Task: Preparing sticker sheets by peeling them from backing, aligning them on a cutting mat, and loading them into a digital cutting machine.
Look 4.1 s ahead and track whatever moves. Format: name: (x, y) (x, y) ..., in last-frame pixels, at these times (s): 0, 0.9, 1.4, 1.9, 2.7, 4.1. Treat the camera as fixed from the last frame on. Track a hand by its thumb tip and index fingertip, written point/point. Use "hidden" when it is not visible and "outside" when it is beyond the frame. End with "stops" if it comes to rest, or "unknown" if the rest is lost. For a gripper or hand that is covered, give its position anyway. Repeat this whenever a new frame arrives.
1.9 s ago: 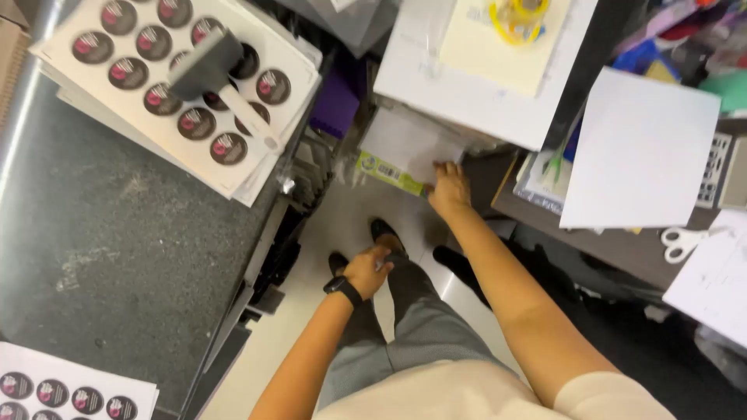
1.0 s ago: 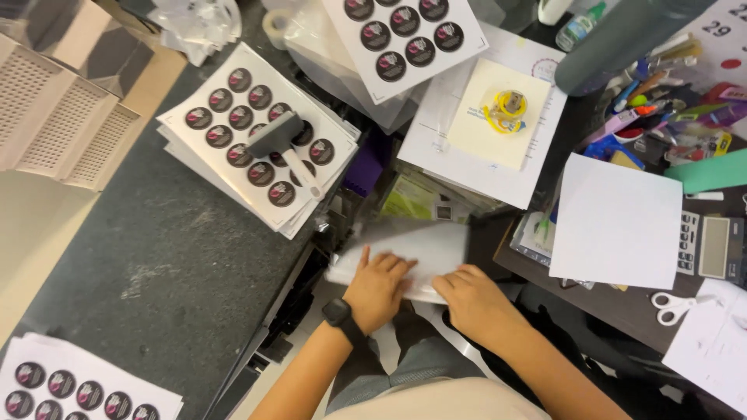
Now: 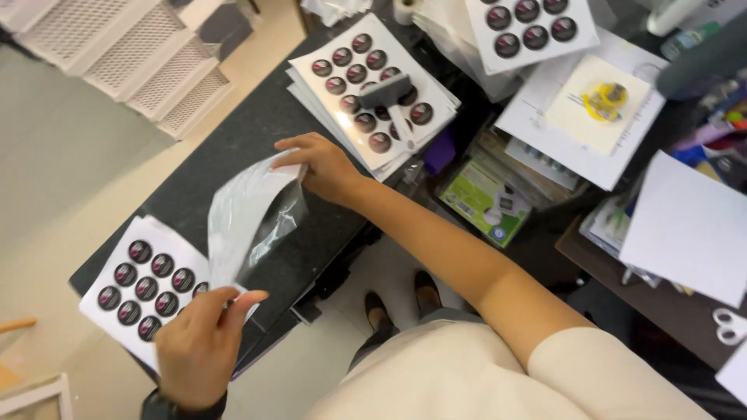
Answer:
clear plastic pack of sticker paper with green label: (253, 219) (313, 193) (272, 189) (272, 189) (270, 190) (284, 196)
blank white sheet: (691, 230) (691, 230) (625, 179) (565, 131) (467, 259) (438, 233)
left hand: (260, 300)/(234, 300) (295, 271)/(293, 272) (309, 259)/(304, 261) (331, 260)/(329, 275) (309, 250)/(315, 251) (337, 276)/(337, 256)
right hand: (289, 168)/(272, 166) (595, 206)/(646, 177) unknown

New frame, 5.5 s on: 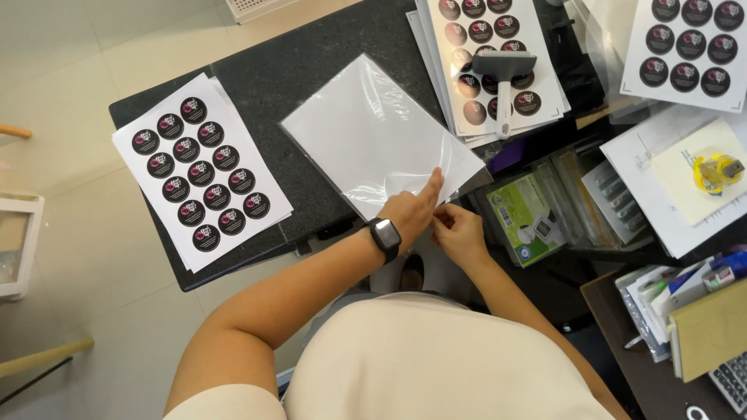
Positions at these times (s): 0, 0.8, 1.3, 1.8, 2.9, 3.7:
clear plastic pack of sticker paper with green label: (379, 140) (334, 136) (336, 134) (343, 139) (521, 225) (523, 217)
left hand: (417, 207)/(440, 178) (387, 232)/(393, 189) (328, 219)/(320, 200) (352, 198)/(362, 183) (486, 246)/(478, 234) (508, 213)/(503, 212)
right hand: (428, 217)/(429, 218) (426, 193)/(416, 179) (409, 174)/(419, 151) (448, 193)/(450, 176) (493, 370)/(489, 362) (516, 377)/(505, 373)

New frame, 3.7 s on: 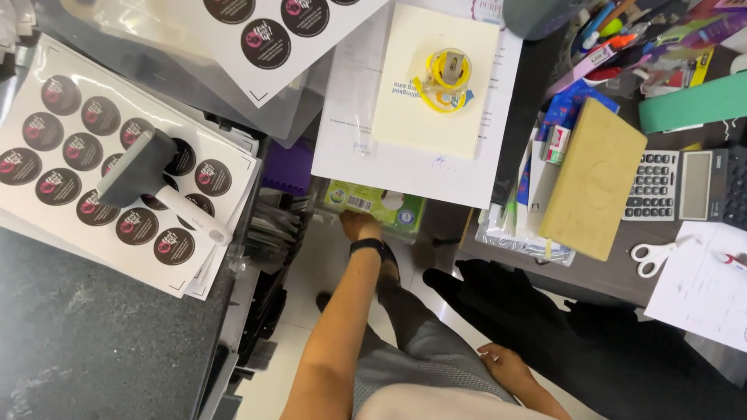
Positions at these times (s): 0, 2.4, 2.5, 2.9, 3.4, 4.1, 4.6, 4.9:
sheet of round black stickers: (286, 28) (105, 137) outside (72, 407) (76, 409) stops
left hand: (355, 215)/(352, 213) (106, 248)/(41, 214) (40, 392)/outside outside outside outside outside outside
right hand: (485, 356)/(477, 353) (435, 330)/(432, 332) (408, 339)/(403, 333) outside outside outside outside outside

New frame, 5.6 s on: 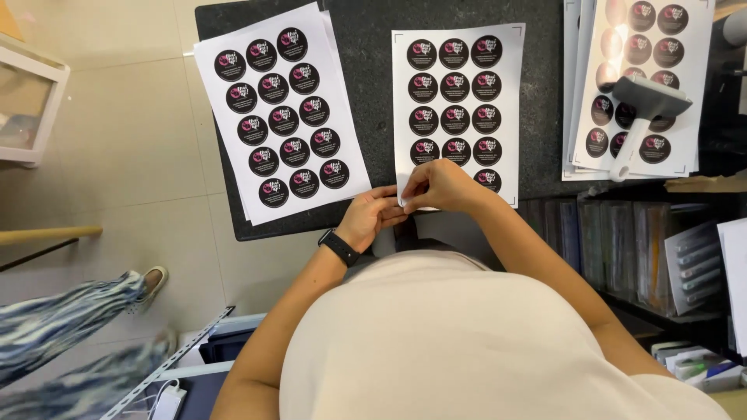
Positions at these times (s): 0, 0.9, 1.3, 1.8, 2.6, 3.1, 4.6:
sheet of round black stickers: (455, 119) (457, 110) (458, 115) (463, 117) (471, 112) (477, 117) (469, 112)
white sticker waste film with round holes: hidden hidden hidden hidden hidden (451, 153) (463, 132)
left hand: (395, 204)/(403, 188) (395, 202)/(403, 184) (396, 207)/(402, 184) (405, 202)/(403, 185) (417, 191)/(406, 181) (408, 190)/(415, 166) (453, 182)/(439, 169)
right hand: (405, 215)/(407, 198) (402, 203)/(405, 190) (404, 205)/(407, 194) (420, 191)/(417, 184) (426, 188)/(427, 186) (475, 146)/(477, 141) (485, 172)/(495, 132)

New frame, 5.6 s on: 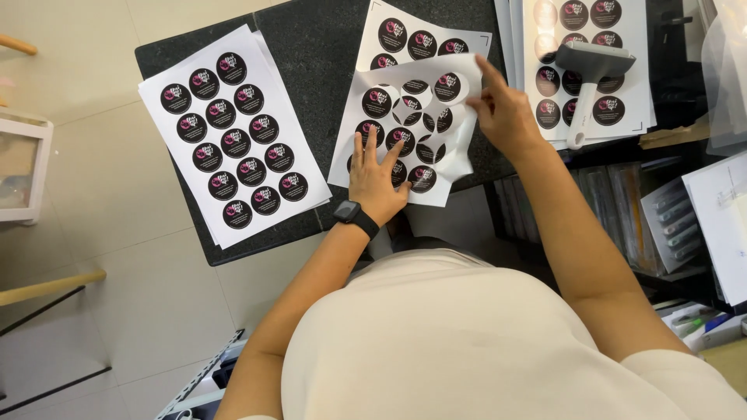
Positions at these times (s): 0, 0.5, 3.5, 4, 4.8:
sheet of round black stickers: (406, 107) (407, 123) (240, 137) stops
white sticker waste film with round holes: (426, 105) (446, 107) outside (365, 156) (367, 147)
left hand: (407, 183)/(402, 142) (417, 189)/(407, 157) (241, 165)/(159, 150) (295, 112)/(368, 83) (322, 105)/(366, 66)
right hand: (468, 105)/(476, 64) (483, 74)/(469, 80) outside (317, 240)/(294, 215) (460, 99)/(486, 69)

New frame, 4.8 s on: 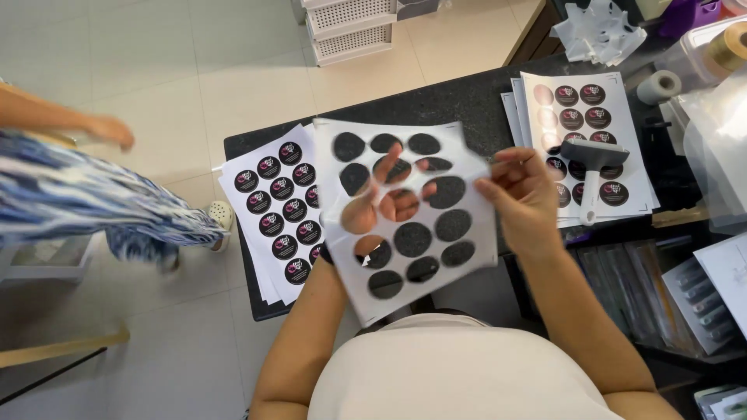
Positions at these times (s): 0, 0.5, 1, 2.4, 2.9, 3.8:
white sticker waste film with round holes: (406, 216) (452, 194) (429, 186) (355, 252) (381, 221) (604, 19)
left hand: (374, 184)/(408, 157) (383, 197)/(383, 192) (366, 205)/(351, 173) (353, 259)/(327, 248) (357, 257)/(365, 253) (381, 255)/(387, 254)
right hand: (480, 182)/(500, 161) (524, 172)/(531, 136) (517, 171)/(564, 94) (384, 249)/(374, 242) (421, 231)/(405, 216) (581, 28)/(583, 40)

